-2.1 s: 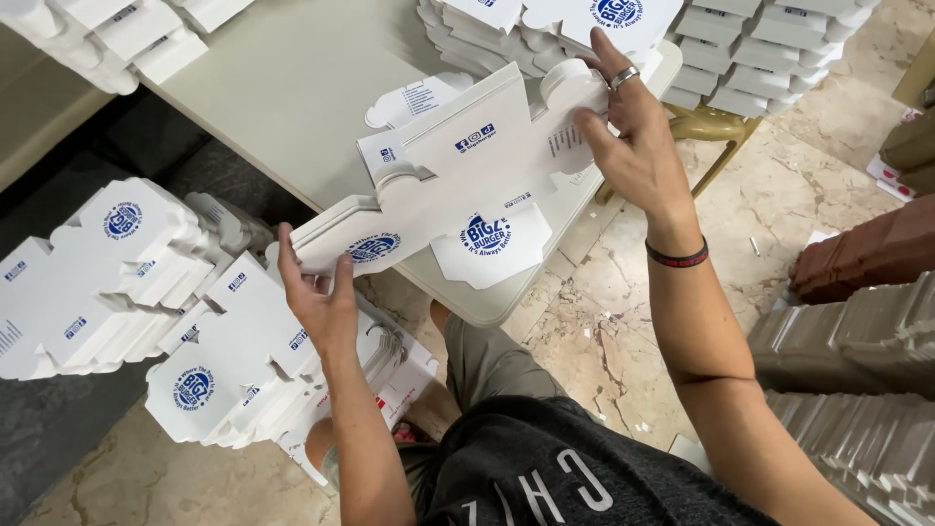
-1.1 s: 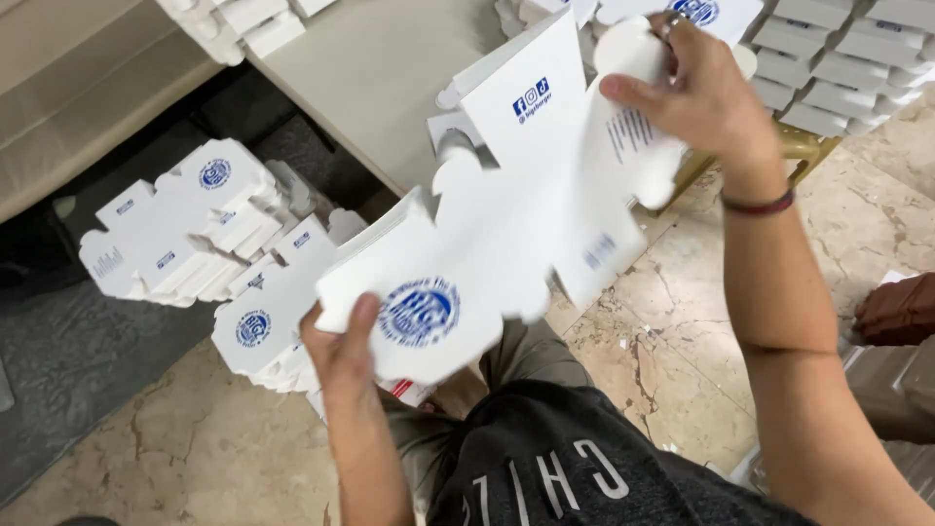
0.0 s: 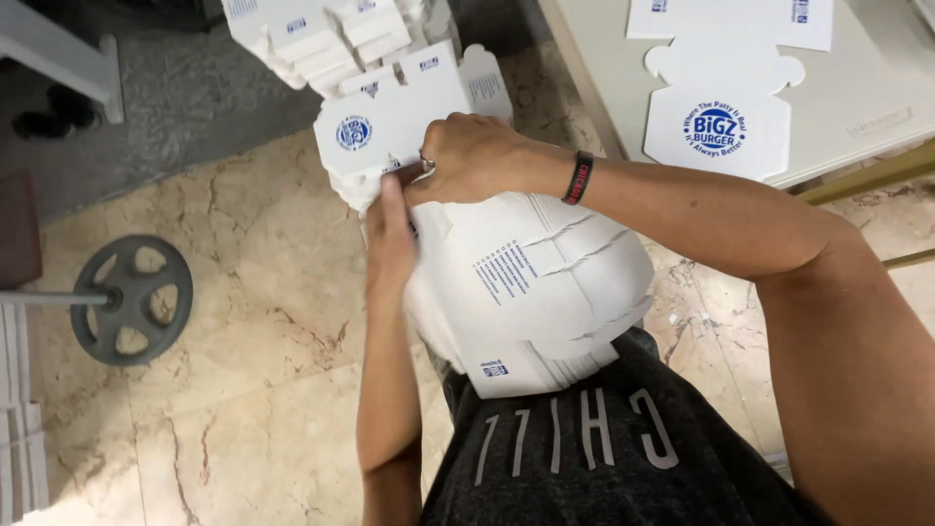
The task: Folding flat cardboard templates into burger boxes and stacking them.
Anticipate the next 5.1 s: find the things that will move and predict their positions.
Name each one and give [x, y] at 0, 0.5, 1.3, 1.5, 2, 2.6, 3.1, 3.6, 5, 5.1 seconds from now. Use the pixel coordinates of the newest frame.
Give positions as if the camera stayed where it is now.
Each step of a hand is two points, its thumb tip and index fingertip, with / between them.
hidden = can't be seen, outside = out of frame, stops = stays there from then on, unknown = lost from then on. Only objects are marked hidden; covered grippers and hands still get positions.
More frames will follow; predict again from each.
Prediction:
thick stack of white burger box templates: [511, 285] [495, 280] [456, 266] [461, 268] [475, 259] [473, 266] [471, 259] [474, 275] [459, 247] [459, 244]
left hand: [380, 181]/[392, 164] [371, 179]/[406, 212] [322, 196]/[360, 242] [323, 200]/[361, 244] [320, 202]/[360, 244] [320, 198]/[358, 243] [318, 204]/[351, 241] [324, 209]/[344, 236] [327, 177]/[340, 214] [331, 170]/[344, 207]
right hand: [398, 205]/[455, 195] [398, 222]/[438, 206] [523, 243]/[499, 239] [527, 248]/[500, 245] [541, 233]/[510, 210] [520, 259]/[495, 224] [514, 214]/[521, 199] [507, 271]/[480, 234] [475, 199]/[470, 187] [477, 201]/[472, 188]

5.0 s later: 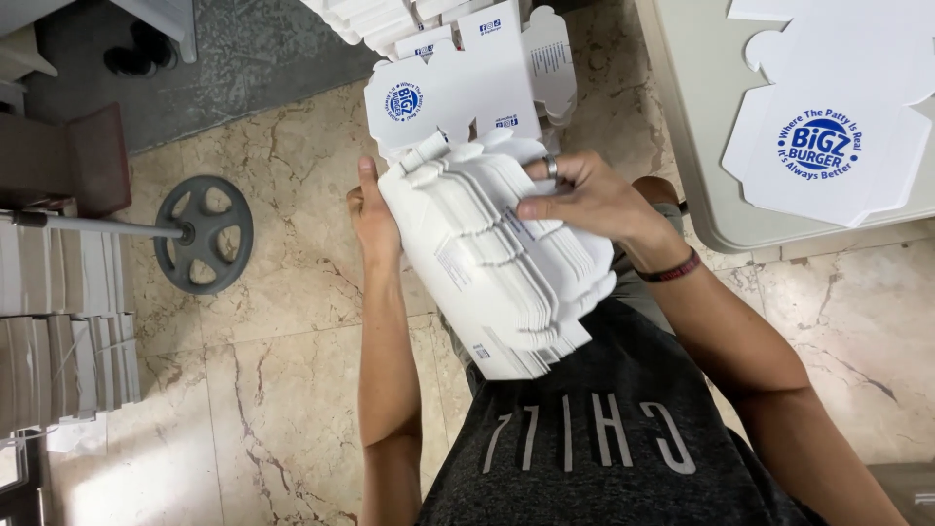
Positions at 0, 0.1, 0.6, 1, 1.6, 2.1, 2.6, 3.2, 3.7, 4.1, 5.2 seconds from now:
thick stack of white burger box templates: [489, 251] [490, 247] [491, 287] [492, 290] [495, 290] [494, 294] [501, 299] [498, 284] [502, 294] [506, 302] [510, 292]
left hand: [363, 161]/[376, 196] [367, 155]/[381, 189] [354, 208]/[366, 241] [352, 212]/[379, 255] [356, 211]/[388, 254] [362, 205]/[391, 254] [363, 211]/[385, 256] [377, 196]/[408, 244] [371, 196]/[401, 247] [369, 203]/[402, 251] [382, 195]/[417, 241]
right hand: [507, 214]/[503, 199] [510, 214]/[507, 197] [518, 304]/[503, 274] [519, 310]/[498, 269] [530, 305]/[505, 259] [520, 328]/[507, 279] [524, 334]/[508, 281] [510, 330]/[497, 260] [516, 340]/[501, 274] [522, 353]/[508, 285] [540, 321]/[523, 265]

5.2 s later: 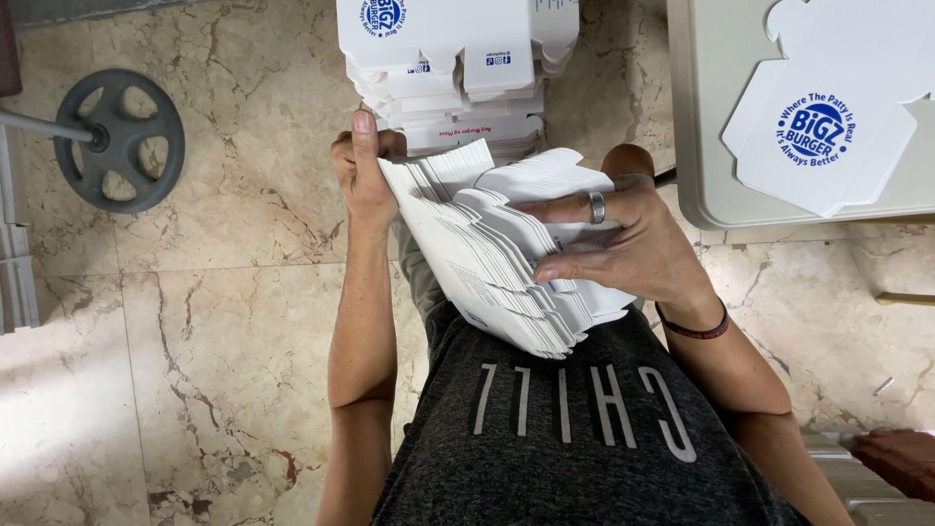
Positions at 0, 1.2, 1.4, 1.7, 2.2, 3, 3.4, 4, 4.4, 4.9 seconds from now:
thick stack of white burger box templates: [497, 245] [493, 242] [495, 241] [489, 247] [486, 255] [488, 239] [489, 239] [515, 234] [529, 251] [565, 254]
left hand: [359, 118]/[393, 178] [368, 121]/[369, 186] [367, 122]/[373, 186] [364, 125]/[363, 185] [361, 138]/[365, 185] [359, 130]/[363, 194] [365, 127]/[360, 181] [411, 208]/[430, 144] [454, 223]/[449, 144] [511, 219]/[516, 135]
right hand: [533, 280]/[524, 217] [525, 290]/[510, 209] [524, 288]/[512, 209] [514, 298]/[503, 216] [505, 318]/[495, 233] [504, 283]/[496, 215] [509, 289]/[495, 216] [529, 238]/[624, 97] [565, 258]/[671, 110] [608, 282]/[584, 225]

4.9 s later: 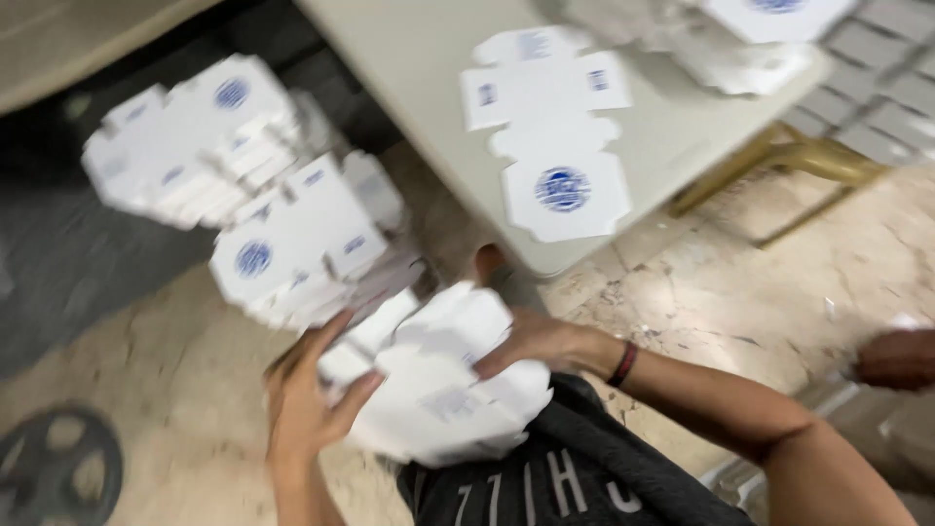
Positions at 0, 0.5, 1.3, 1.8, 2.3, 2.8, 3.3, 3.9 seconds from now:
thick stack of white burger box templates: [438, 373] [461, 328] hidden hidden [445, 258] [441, 364] [380, 327] [290, 218]
thin bunch of white burger box templates: hidden [376, 457] [529, 97] [546, 120] [509, 147] stops
left hand: [377, 371]/[349, 311] [300, 491]/[310, 465] [440, 40]/[440, 34] [465, 78]/[437, 60] [293, 336]/[302, 289] [371, 424]/[347, 403] [307, 379]/[283, 385] [194, 266]/[192, 248]
right hand: [480, 375]/[452, 340] [517, 333]/[492, 295] outside/[931, 183] unknown

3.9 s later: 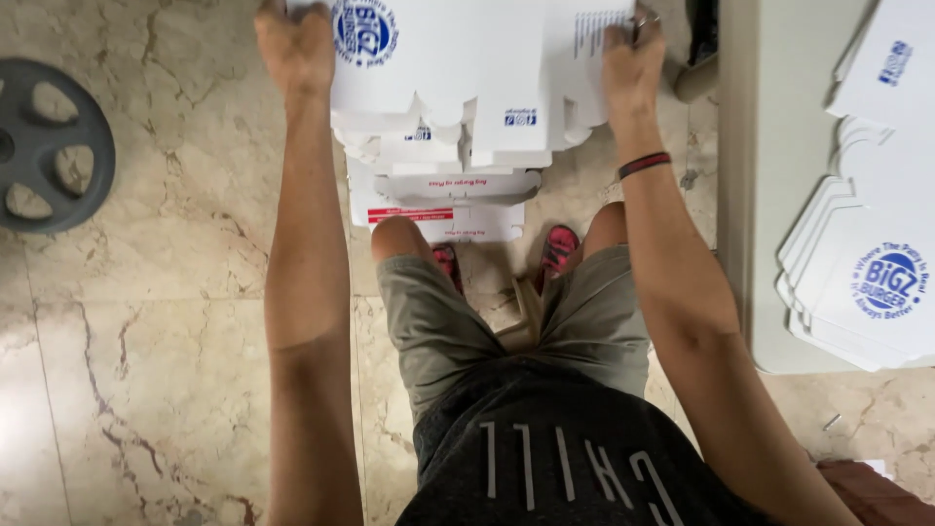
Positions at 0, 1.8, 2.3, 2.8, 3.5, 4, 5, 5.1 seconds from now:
thick stack of white burger box templates: [470, 44] [470, 75] stops
left hand: [315, 35]/[322, 4] [368, 145]/[325, 107] [364, 170]/[314, 123] [401, 229]/[379, 232] [410, 242]/[370, 230] [486, 249]/[491, 222] [497, 265]/[491, 221] [514, 268]/[512, 221]
right hand: [617, 31]/[621, 7] [577, 80]/[598, 75] [614, 153]/[644, 133] [579, 267]/[592, 251] [637, 80]/[604, 79] [595, 213]/[579, 186] [628, 376]/[622, 356] [629, 376]/[623, 358]

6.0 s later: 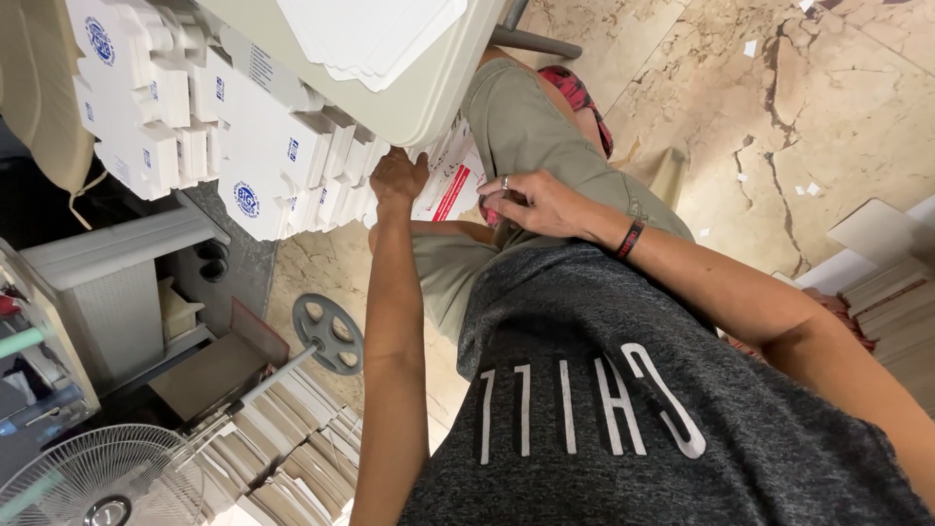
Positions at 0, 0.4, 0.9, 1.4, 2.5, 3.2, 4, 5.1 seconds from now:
left hand: [422, 155]/[395, 155] [412, 157]/[377, 142] [399, 171]/[366, 149] [370, 157]/[377, 151] [413, 214]/[427, 193] [424, 221]/[424, 200] [333, 132]/[334, 86] [306, 118]/[297, 78]

